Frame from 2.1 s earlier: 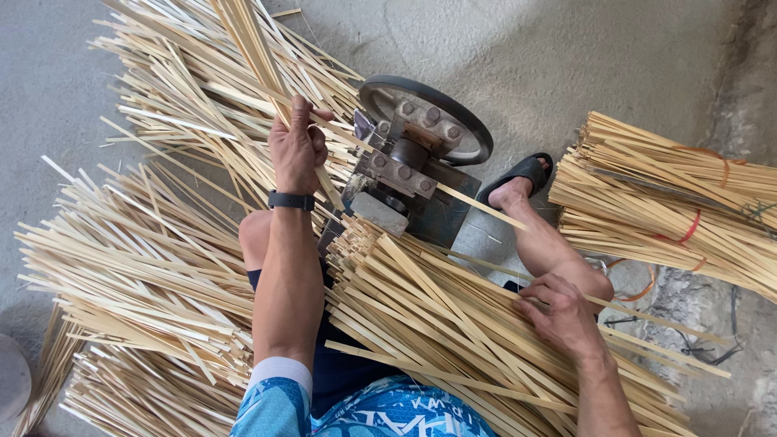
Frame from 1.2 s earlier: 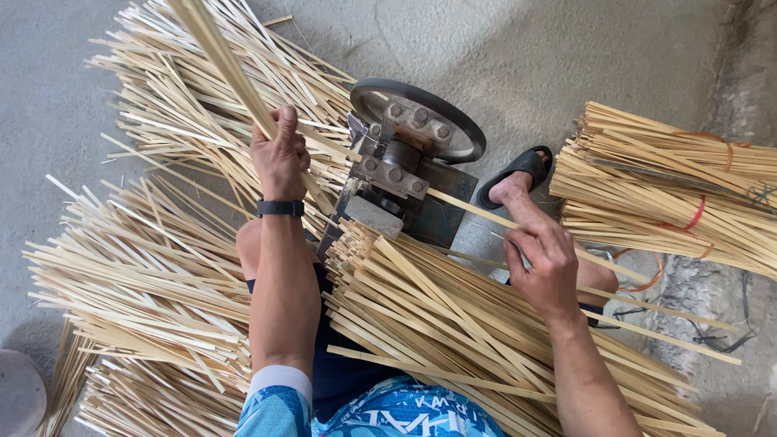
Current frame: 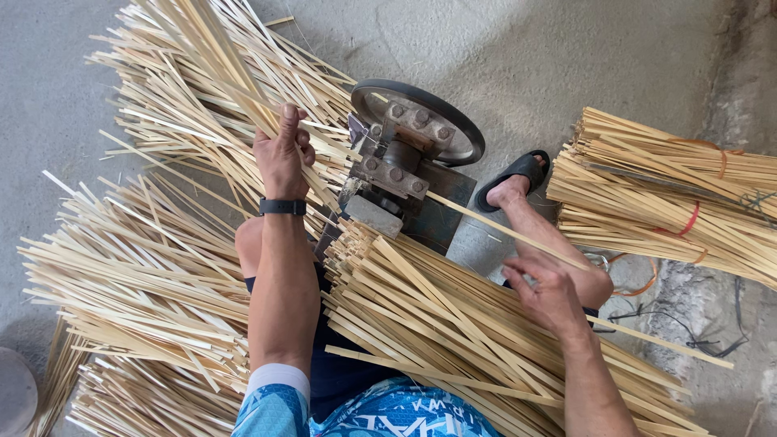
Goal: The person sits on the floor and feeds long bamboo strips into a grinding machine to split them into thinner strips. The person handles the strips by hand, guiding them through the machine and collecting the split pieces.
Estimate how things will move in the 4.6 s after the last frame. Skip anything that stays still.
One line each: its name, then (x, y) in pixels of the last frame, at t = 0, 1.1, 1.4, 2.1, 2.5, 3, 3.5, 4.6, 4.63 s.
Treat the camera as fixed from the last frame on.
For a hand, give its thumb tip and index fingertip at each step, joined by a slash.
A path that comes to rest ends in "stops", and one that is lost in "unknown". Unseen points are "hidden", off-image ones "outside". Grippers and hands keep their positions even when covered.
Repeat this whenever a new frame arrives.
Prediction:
bunch of split bamboo strips: (243, 85) (221, 85) (249, 79) (239, 81) (261, 83) (270, 80) (218, 91) (265, 82) (265, 82)
long bamboo strip: hidden (485, 218) (316, 129) hidden hidden hidden hidden hidden hidden
long bamboo strip: hidden (600, 307) (607, 314) (609, 282) (494, 226) (232, 90) hidden hidden hidden
left hand: (286, 109)/(290, 113) (271, 110)/(266, 112) (300, 108)/(287, 109) (272, 105)/(276, 115) (316, 116)/(301, 112) (305, 111)/(307, 114) (264, 105)/(275, 122) (298, 107)/(301, 112) (298, 107)/(300, 112)
right hand: (504, 272)/(504, 263) (525, 266)/(524, 256) (535, 298)/(536, 289) (618, 292)/(617, 284) (538, 267)/(547, 252) (518, 292)/(521, 281) (521, 297)/(521, 292) (511, 293)/(512, 286) (512, 292)/(513, 285)

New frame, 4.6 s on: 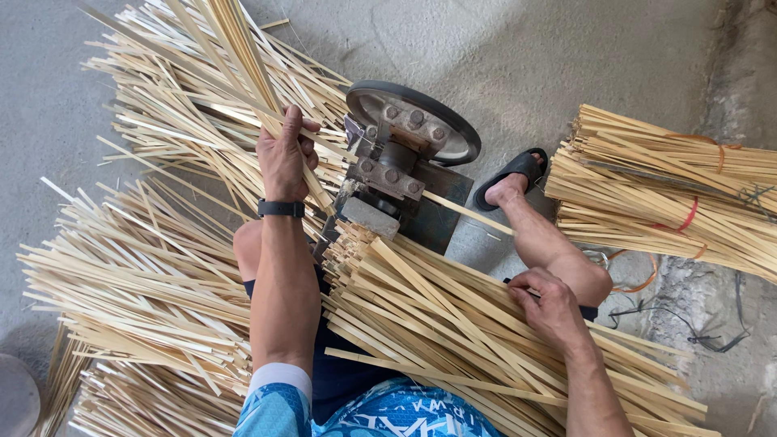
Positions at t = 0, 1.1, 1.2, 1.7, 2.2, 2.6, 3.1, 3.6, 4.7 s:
bunch of split bamboo strips: (257, 85) (244, 85) (252, 83) (247, 83) (189, 94) (245, 86) (247, 82) (213, 83) (204, 90)
long bamboo strip: hidden (473, 215) (431, 197) (219, 88) hidden hidden hidden hidden hidden
long bamboo strip: hidden hidden hidden hidden (577, 274) (448, 201) (210, 85) hidden hidden
left hand: (291, 109)/(294, 114) (291, 111)/(285, 109) (292, 110)/(291, 111) (279, 106)/(280, 107) (242, 110)/(249, 125) (292, 114)/(282, 114) (288, 112)/(285, 112) (267, 111)/(263, 117) (243, 113)/(255, 113)
right hand: (509, 290)/(511, 283) (520, 257)/(524, 244) (507, 280)/(510, 264) (518, 302)/(518, 299) (541, 257)/(534, 247) (513, 264)/(512, 253) (516, 297)/(513, 291) (522, 251)/(519, 237) (544, 259)/(545, 252)

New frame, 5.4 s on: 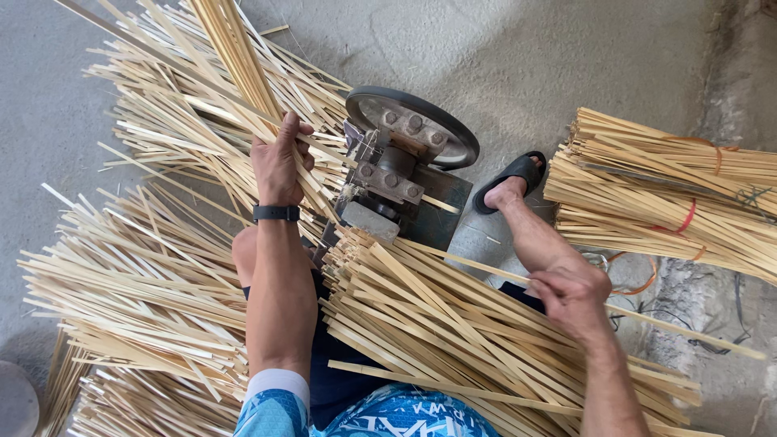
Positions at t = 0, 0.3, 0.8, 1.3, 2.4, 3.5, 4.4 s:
bunch of split bamboo strips: (255, 87) (234, 89) (233, 90) (239, 88) (234, 87) (239, 88) (249, 87)
long bamboo strip: (571, 295) (596, 280) (429, 199) hidden hidden hidden hidden
long bamboo strip: hidden hidden hidden hidden hidden (565, 297) (325, 144)
left hand: (292, 114)/(288, 117) (268, 113)/(268, 120) (287, 116)/(277, 116) (274, 115)/(276, 116) (271, 115)/(273, 117) (275, 114)/(277, 112) (295, 118)/(285, 117)
right hand: (532, 282)/(529, 281) (572, 272)/(576, 265) (502, 287)/(506, 272) (548, 265)/(550, 251) (564, 280)/(564, 268) (538, 296)/(536, 291) (514, 307)/(512, 294)

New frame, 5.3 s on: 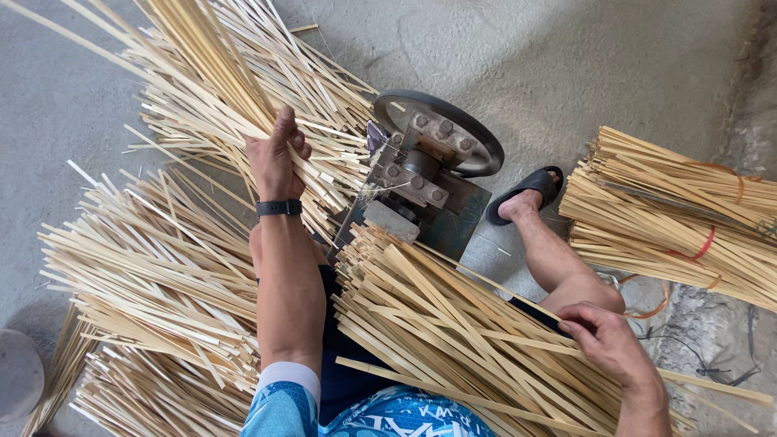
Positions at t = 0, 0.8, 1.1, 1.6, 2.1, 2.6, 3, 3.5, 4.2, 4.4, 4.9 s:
bunch of split bamboo strips: (243, 91) (300, 89) (310, 89) (322, 88) (302, 82) (342, 89) (337, 87) (293, 86) (314, 89) (314, 94) (274, 107)
long bamboo strip: (571, 324) (594, 295) (528, 251) (249, 87) hidden hidden hidden hidden hidden hidden hidden
long bamboo strip: hidden hidden hidden (599, 331) (603, 331) (585, 290) (353, 152) hidden hidden hidden hidden
long bamboo strip: hidden hidden hidden hidden hidden hidden hidden (592, 303) (588, 292) (516, 241) hidden
left hand: (285, 111)/(279, 116) (313, 120)/(298, 115) (325, 123)/(309, 120) (321, 120)/(314, 120) (288, 111)/(289, 116) (324, 123)/(310, 112) (326, 117)/(317, 114) (281, 107)/(288, 112) (329, 130)/(311, 116) (339, 136)/(326, 123) (340, 129)/(342, 126)
right hand: (562, 326)/(557, 316) (595, 295)/(592, 286) (563, 279)/(566, 264) (581, 336)/(584, 323) (626, 349)/(628, 338) (591, 306)/(598, 294) (532, 327)/(535, 315) (558, 290)/(559, 278) (539, 273)/(535, 262) (507, 251)/(512, 231) (516, 280)/(523, 259)

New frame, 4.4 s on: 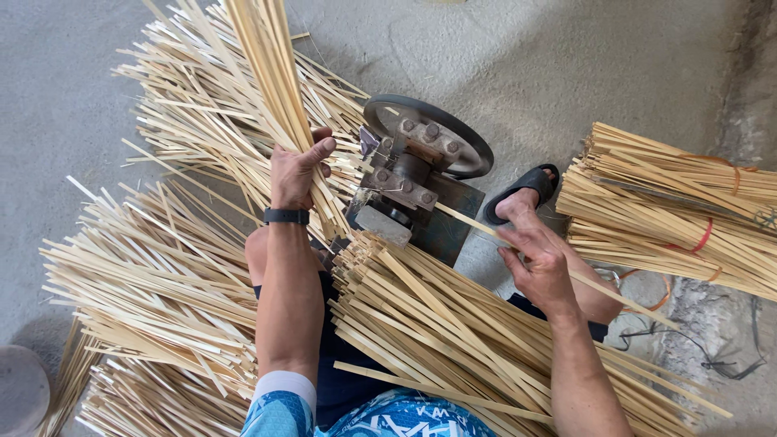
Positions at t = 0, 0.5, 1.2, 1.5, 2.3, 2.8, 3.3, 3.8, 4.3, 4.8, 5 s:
bunch of split bamboo strips: (282, 103) (289, 107) (61, 281) (137, 317) (143, 300) stops
short bamboo piece: hidden hidden hidden hidden (365, 162) (339, 173) (317, 184) (300, 193) hidden hidden hidden
left hand: (331, 141)/(319, 128) (332, 135)/(334, 131) (177, 295)/(157, 305) (212, 331)/(177, 347) (352, 157)/(362, 154) (314, 162)/(326, 161) (288, 172)/(276, 181) (269, 174)/(282, 171) (275, 133)/(281, 136) (331, 127)/(335, 124) (327, 131)/(330, 125)
right hand: (502, 250)/(505, 230) (512, 279)/(518, 258) (499, 292)/(495, 283) (505, 292)/(502, 284) (507, 308)/(503, 300) (508, 306)/(505, 301) (507, 307)/(504, 303) (508, 308)/(505, 303) (510, 309)/(509, 304) (520, 317)/(516, 310) (546, 295)/(547, 287)

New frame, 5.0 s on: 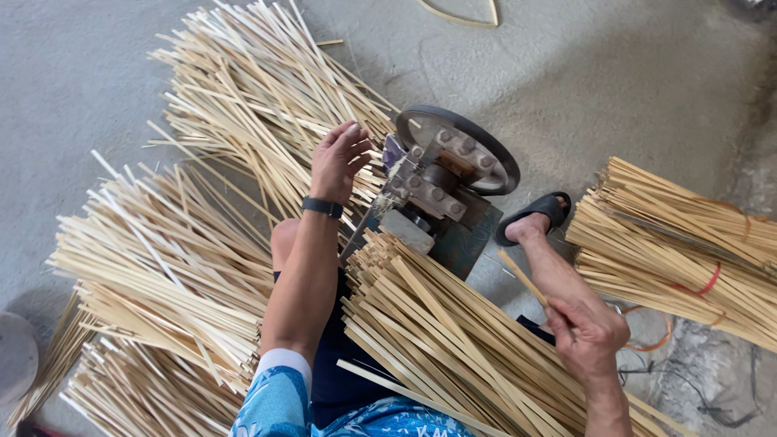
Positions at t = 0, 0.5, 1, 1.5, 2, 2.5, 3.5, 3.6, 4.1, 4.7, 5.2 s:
small bunch of split bamboo strips: hidden hidden hidden (298, 94) (322, 93) (269, 99) (311, 96) (310, 96) (280, 94) (315, 98) (279, 93)
long bamboo strip: (577, 334) (531, 258) (327, 121) hidden hidden hidden hidden hidden hidden hidden hidden
long bamboo strip: hidden hidden hidden (591, 296) (382, 151) hidden hidden hidden hidden hidden hidden
long bamboo strip: hidden hidden hidden hidden hidden (617, 326) (294, 90) (289, 90) hidden hidden hidden
long bamboo strip: hidden hidden hidden hidden hidden hidden hidden (572, 334) (601, 309) (344, 132) hidden
long bamboo strip: hidden hidden hidden hidden hidden hidden hidden hidden hidden (565, 335) (593, 303)
left hand: (352, 128)/(354, 124) (364, 131)/(365, 124) (350, 121)/(362, 115) (319, 113)/(329, 115) (342, 119)/(352, 122) (291, 119)/(312, 118) (335, 116)/(351, 124) (331, 115)/(347, 124) (305, 112)/(316, 121) (338, 118)/(353, 127) (297, 112)/(316, 126)
right hand: (549, 306)/(551, 298) (491, 249)/(492, 232) (510, 312)/(509, 306) (532, 259)/(531, 249) (511, 316)/(513, 311) (596, 316)/(600, 305) (541, 325)/(539, 321) (555, 326)/(553, 319) (577, 297)/(579, 288) (534, 322)/(535, 315) (522, 266)/(525, 254)

